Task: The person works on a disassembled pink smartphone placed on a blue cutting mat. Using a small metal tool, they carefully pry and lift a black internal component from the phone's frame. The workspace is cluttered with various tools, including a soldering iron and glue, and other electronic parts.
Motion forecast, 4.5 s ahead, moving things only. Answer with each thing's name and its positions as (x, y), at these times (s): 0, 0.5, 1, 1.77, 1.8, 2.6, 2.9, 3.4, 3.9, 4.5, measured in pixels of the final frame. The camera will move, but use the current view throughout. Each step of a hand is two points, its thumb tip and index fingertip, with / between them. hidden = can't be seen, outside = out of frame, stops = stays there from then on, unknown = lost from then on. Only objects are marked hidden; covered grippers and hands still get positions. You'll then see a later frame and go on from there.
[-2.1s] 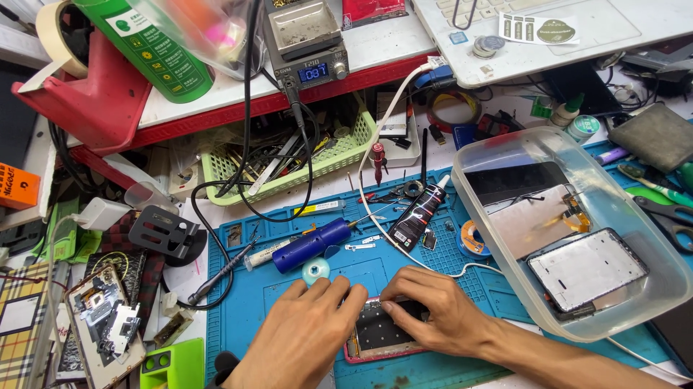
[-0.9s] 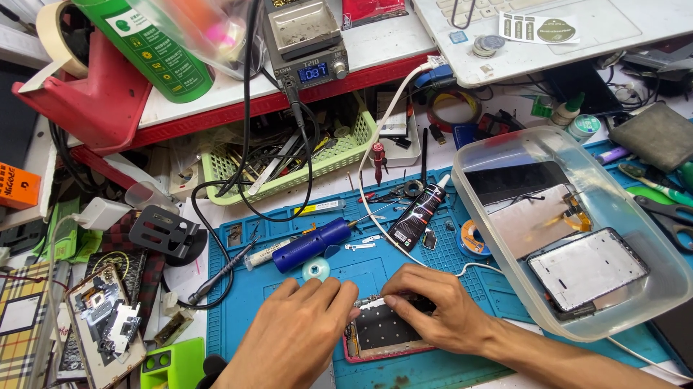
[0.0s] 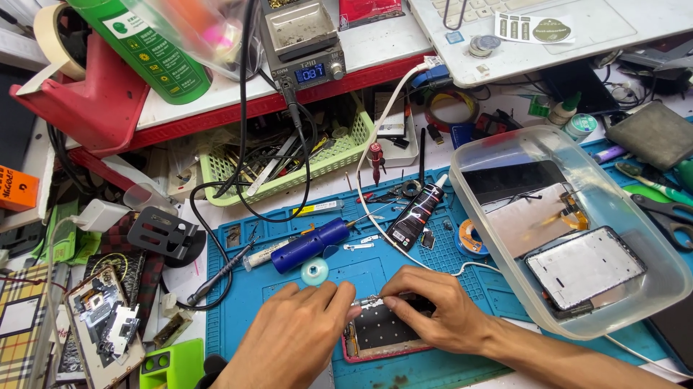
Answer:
left hand: (357, 312)/(338, 310) (347, 339)/(337, 327) (351, 349)/(340, 349) (353, 358)/(349, 352) (356, 360)/(351, 352) (356, 358)/(350, 349) (354, 346)/(340, 347) (359, 349)/(353, 350) (355, 344)/(349, 346) (349, 333)/(342, 346)
right hand: (387, 298)/(384, 300) (377, 322)/(366, 305) (372, 327)/(363, 313) (372, 323)/(366, 314) (372, 322)/(366, 315) (381, 355)/(378, 356) (388, 359)/(366, 361) (387, 358)/(386, 358) stops

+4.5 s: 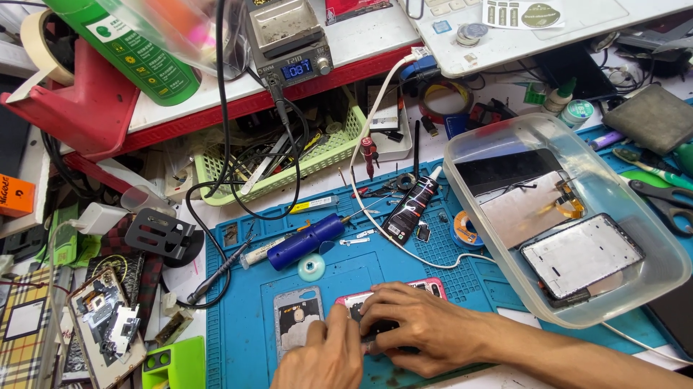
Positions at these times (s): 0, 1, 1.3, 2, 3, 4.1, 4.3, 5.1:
left hand: (347, 328)/(340, 341) (353, 342)/(346, 351) (352, 340)/(343, 323) (348, 345)/(342, 344) (353, 341)/(340, 346) (347, 351)/(343, 329) (345, 348)/(342, 326) (347, 345)/(343, 327)
right hand: (384, 353)/(377, 353) (384, 350)/(385, 352) (384, 350)/(375, 351) (367, 347)/(366, 336) (368, 334)/(375, 333) (367, 335)/(371, 327) (369, 332)/(371, 327) (367, 338)/(371, 331)

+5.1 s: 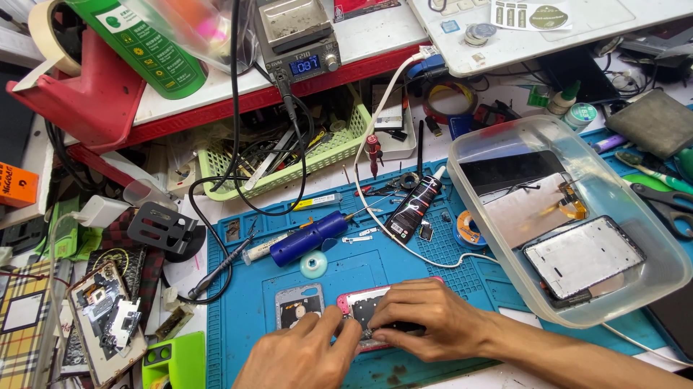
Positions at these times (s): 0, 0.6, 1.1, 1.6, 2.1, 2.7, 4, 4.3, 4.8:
left hand: (349, 341)/(344, 324) (349, 344)/(345, 315) (356, 339)/(343, 321) (353, 338)/(342, 325) (351, 336)/(342, 326) (355, 348)/(342, 323) (349, 337)/(337, 325) (320, 330)/(322, 327) (314, 322)/(319, 317)
right hand: (370, 335)/(373, 327) (372, 328)/(371, 325) (373, 327)/(370, 324) (373, 327)/(372, 323) (374, 327)/(371, 323) (374, 326)/(373, 324) (373, 325)/(372, 323) (370, 326)/(364, 313) (375, 315)/(372, 318)

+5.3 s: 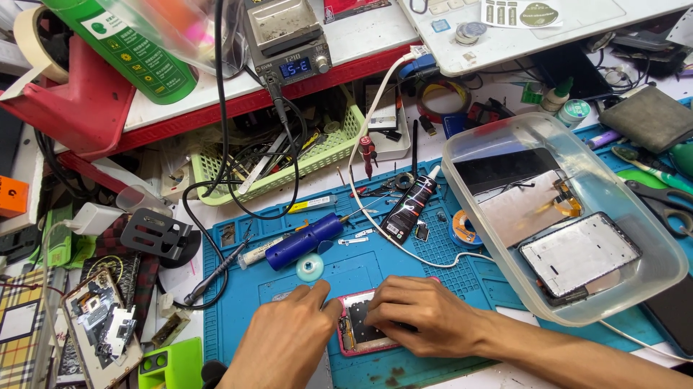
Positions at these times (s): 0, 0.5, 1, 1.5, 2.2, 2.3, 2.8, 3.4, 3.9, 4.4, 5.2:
left hand: (312, 327)/(324, 316) (341, 332)/(313, 315) (344, 317)/(313, 314) (319, 323)/(325, 313) (351, 310)/(317, 309) (321, 314)/(317, 314) (347, 325)/(322, 311) (318, 318)/(321, 312) (306, 324)/(318, 314) (303, 335)/(313, 310) (305, 342)/(317, 310)

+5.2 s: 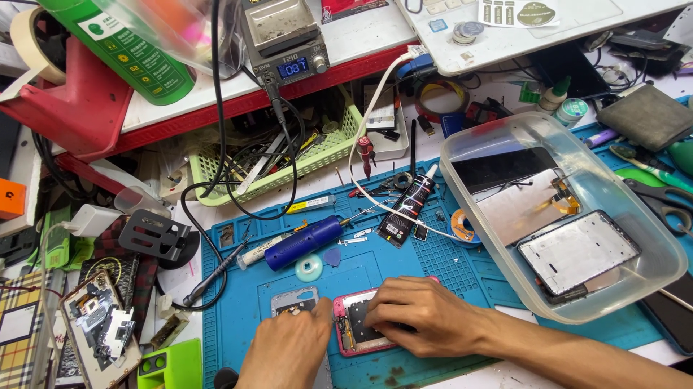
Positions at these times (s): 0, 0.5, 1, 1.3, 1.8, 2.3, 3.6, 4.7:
left hand: (305, 343)/(317, 311) (311, 332)/(314, 324) (313, 350)/(321, 314) (313, 336)/(321, 314) (334, 324)/(312, 323) (324, 325)/(311, 316) (309, 310)/(319, 319) (328, 327)/(319, 315)

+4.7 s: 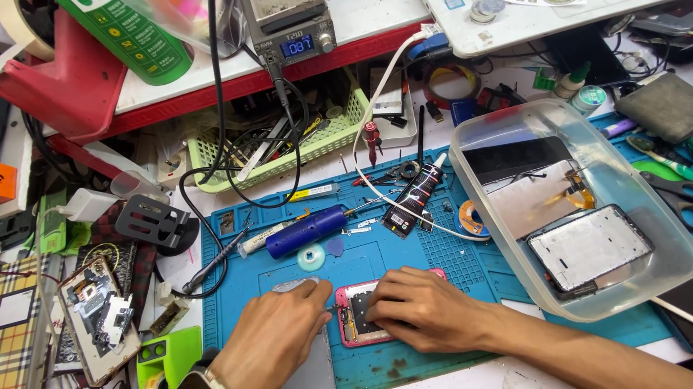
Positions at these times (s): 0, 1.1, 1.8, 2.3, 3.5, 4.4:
small thin metal pry tool: (329, 309) (335, 313) (333, 317) (309, 309) (334, 322) (337, 347)
left hand: (328, 317)/(319, 305) (314, 317)/(321, 334) (337, 323)/(319, 323) (315, 316)/(308, 302) (330, 333)/(327, 322) (335, 358)/(318, 356)
right hand: (376, 318)/(372, 322) (364, 319)/(360, 317) (363, 323)/(361, 318) (366, 335)/(361, 308) (374, 337)/(363, 284) (387, 345)/(374, 303)

